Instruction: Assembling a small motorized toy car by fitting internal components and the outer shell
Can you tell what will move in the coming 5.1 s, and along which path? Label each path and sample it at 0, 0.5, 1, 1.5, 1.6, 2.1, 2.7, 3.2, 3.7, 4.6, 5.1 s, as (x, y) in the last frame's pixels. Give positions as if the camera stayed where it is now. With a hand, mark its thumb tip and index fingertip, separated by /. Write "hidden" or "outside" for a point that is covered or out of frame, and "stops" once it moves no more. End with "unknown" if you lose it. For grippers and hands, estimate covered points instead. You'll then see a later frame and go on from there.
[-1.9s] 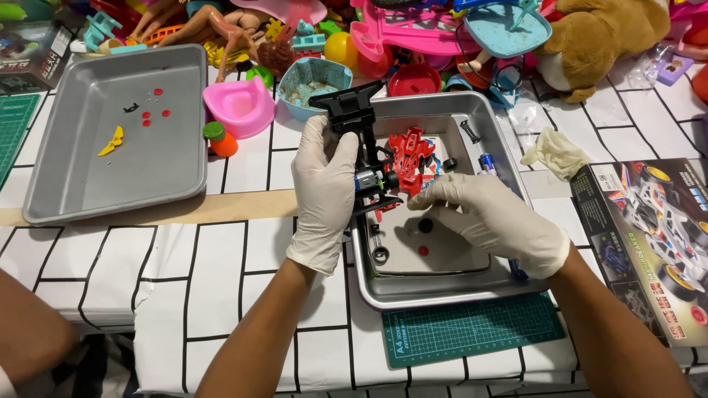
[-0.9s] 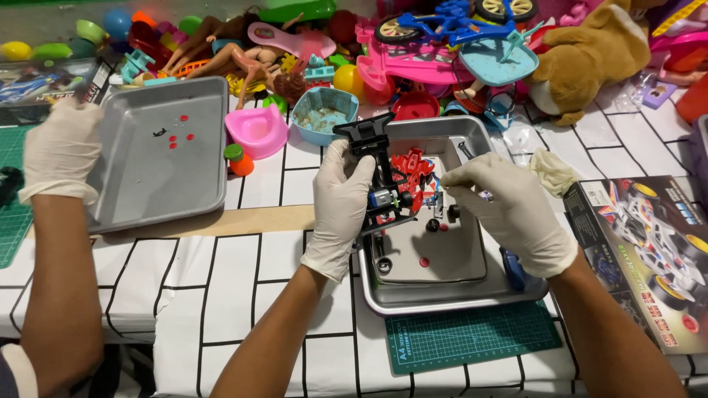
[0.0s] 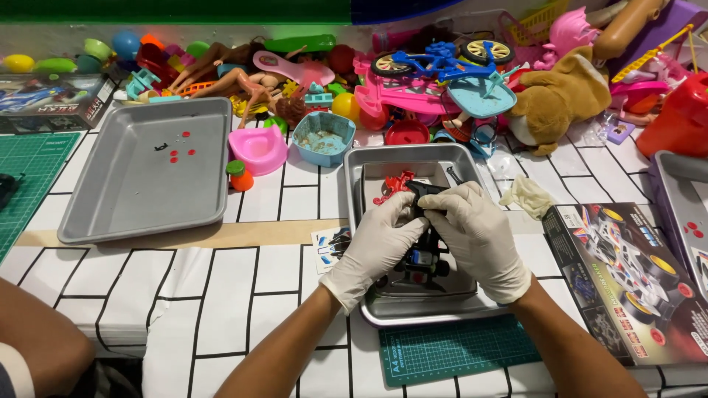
black toy car chassis with motor: (421, 230) (419, 230) (416, 229) (373, 204) (374, 205) (377, 207) (390, 215) (412, 228) (413, 237) stops
left hand: (429, 219)/(425, 200) (426, 217)/(425, 202) (420, 207)/(419, 203) (357, 179)/(361, 175) (359, 180)/(361, 176) (365, 180)/(368, 175) (379, 189)/(380, 186) (403, 203)/(403, 198) (412, 209)/(417, 204) (415, 213)/(417, 214) (413, 205)/(411, 203)
right hand: (425, 209)/(424, 204) (428, 209)/(422, 206) (436, 204)/(432, 198) (421, 254)/(418, 251) (429, 244)/(427, 242) (434, 228)/(431, 222) (432, 241)/(429, 230) (443, 205)/(431, 202) (431, 209)/(425, 204) (442, 207)/(431, 208) (442, 204)/(438, 197)

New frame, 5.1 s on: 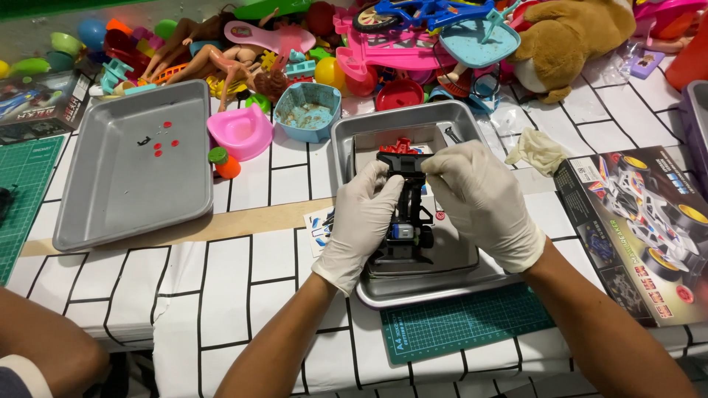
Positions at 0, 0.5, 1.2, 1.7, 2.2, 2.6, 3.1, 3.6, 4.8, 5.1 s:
black toy car chassis with motor: (406, 209) (410, 207) (412, 209) (381, 189) (380, 189) (382, 189) (379, 188) (380, 189) (406, 207) (405, 206)
small black plastic clip: hidden hidden hidden hidden hidden (431, 179) (428, 173) (424, 165) (401, 169) (399, 168)
left hand: (403, 177)/(400, 175) (417, 179)/(415, 177) (408, 184)/(410, 177) (369, 160)/(369, 159) (371, 164)/(371, 160) (372, 168)/(373, 161) (368, 167)/(370, 160) (369, 168)/(372, 160) (405, 186)/(409, 176) (401, 181)/(406, 176)
right hand: (432, 174)/(426, 167) (406, 189)/(418, 138) (409, 189)/(413, 138) (440, 186)/(441, 174) (436, 193)/(438, 188) (435, 190)/(427, 170) (437, 197)/(431, 191) (432, 171)/(439, 144) (421, 182)/(412, 176) (422, 179)/(408, 174)

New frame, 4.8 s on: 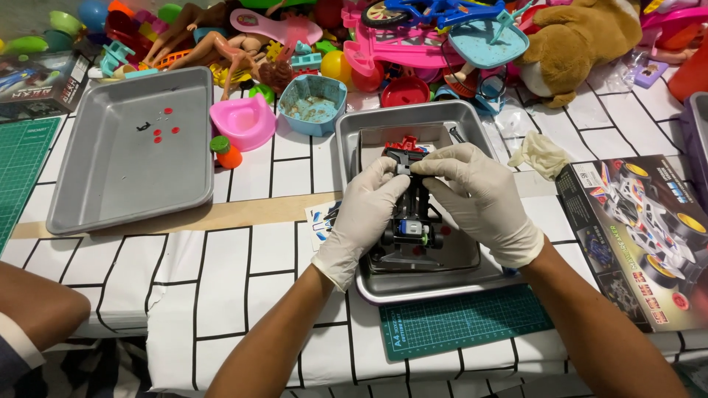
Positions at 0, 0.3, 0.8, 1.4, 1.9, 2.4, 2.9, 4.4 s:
small black plastic clip: (407, 166) (405, 164) (405, 166) (419, 168) (421, 172) (421, 174) (418, 165) (411, 158)
left hand: (410, 183)/(414, 174) (406, 178)/(411, 174) (409, 175)/(409, 175) (417, 179)/(417, 177) (421, 181)/(421, 182) (418, 180)/(418, 186) (414, 172)/(415, 179) (414, 169)/(414, 157)
right hand: (427, 179)/(418, 173) (428, 176)/(414, 171) (421, 174)/(413, 173) (424, 177)/(429, 151) (420, 184)/(428, 162) (422, 181)/(422, 154) (430, 171)/(441, 133) (439, 166)/(439, 152)

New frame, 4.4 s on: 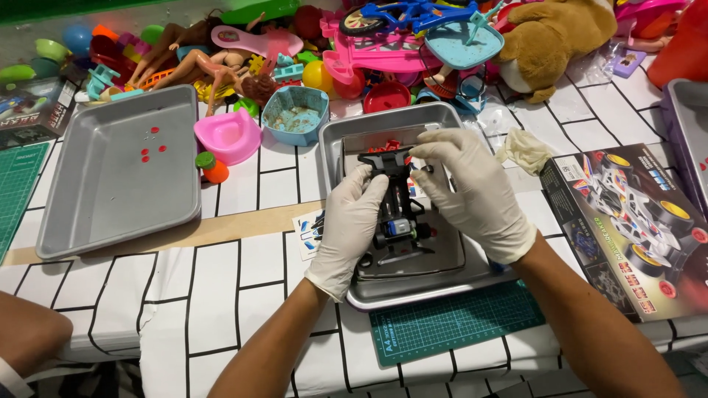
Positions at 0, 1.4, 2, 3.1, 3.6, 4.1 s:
black toy car chassis with motor: (395, 203) (323, 165) (325, 164) (304, 159) (306, 160) (311, 161)
red toy car body shell: (387, 148) (376, 177) (368, 193) (367, 163) stops
left hand: (392, 173)/(393, 161) (292, 140)/(287, 131) (294, 141)/(290, 130) (273, 141)/(269, 132) (274, 141)/(274, 128) (277, 140)/(277, 130)
right hand: (416, 169)/(414, 155) (397, 212)/(388, 193) (387, 182)/(386, 175) (354, 240)/(350, 231) (391, 210)/(393, 202) (400, 185)/(392, 180)

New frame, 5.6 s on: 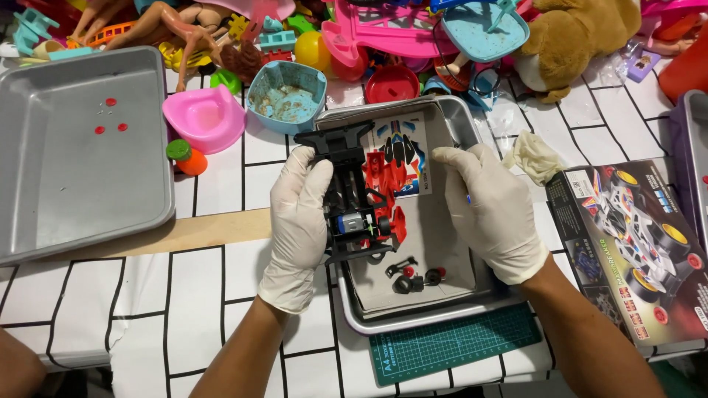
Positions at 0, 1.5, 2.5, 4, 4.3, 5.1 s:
black toy car chassis with motor: (347, 193) (351, 187) (353, 190) (380, 207) (381, 204) (399, 212)
shallow cardboard box tray: (407, 208) (410, 222) stops
left hand: (320, 163)/(330, 150) (326, 154)/(331, 144) (336, 161)/(338, 144) (379, 182)/(380, 169) (376, 179)/(376, 165) (390, 191)/(387, 175)
right hand: (456, 168)/(436, 157) (426, 297)/(428, 276) (440, 270)/(438, 264) (413, 171)/(412, 169) (413, 176)/(416, 163) (422, 169)/(424, 170)

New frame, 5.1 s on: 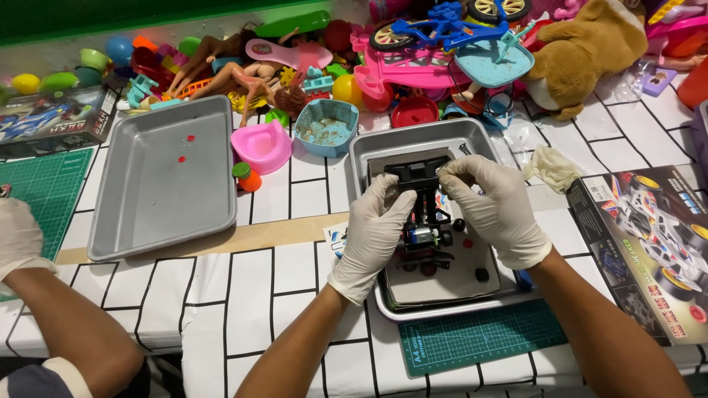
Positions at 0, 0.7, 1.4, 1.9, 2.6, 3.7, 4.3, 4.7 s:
black toy car chassis with motor: (421, 212) (413, 212) (390, 198) (412, 209) (415, 211) (403, 199) (392, 171) (431, 175)
small black toy wheel: (459, 224) (459, 224) (455, 219) (442, 177) (439, 179) (410, 163) (362, 140) hidden
small black toy wheel: (481, 274) (481, 274) (481, 274) (481, 274) (481, 274) (469, 271) (443, 214) (480, 167)
left hand: (413, 194)/(410, 182) (405, 188)/(390, 178) (378, 176)/(361, 171) (402, 188)/(385, 180) (404, 187)/(391, 181) (385, 182)/(364, 153) (364, 171)/(345, 154) (399, 181)/(385, 145)
right hand: (439, 174)/(441, 175) (436, 179)/(436, 176) (457, 227)/(457, 220) (439, 181)/(439, 156) (437, 183)/(440, 166) (480, 282)/(472, 270) (435, 215)/(432, 205) (474, 167)/(475, 168)

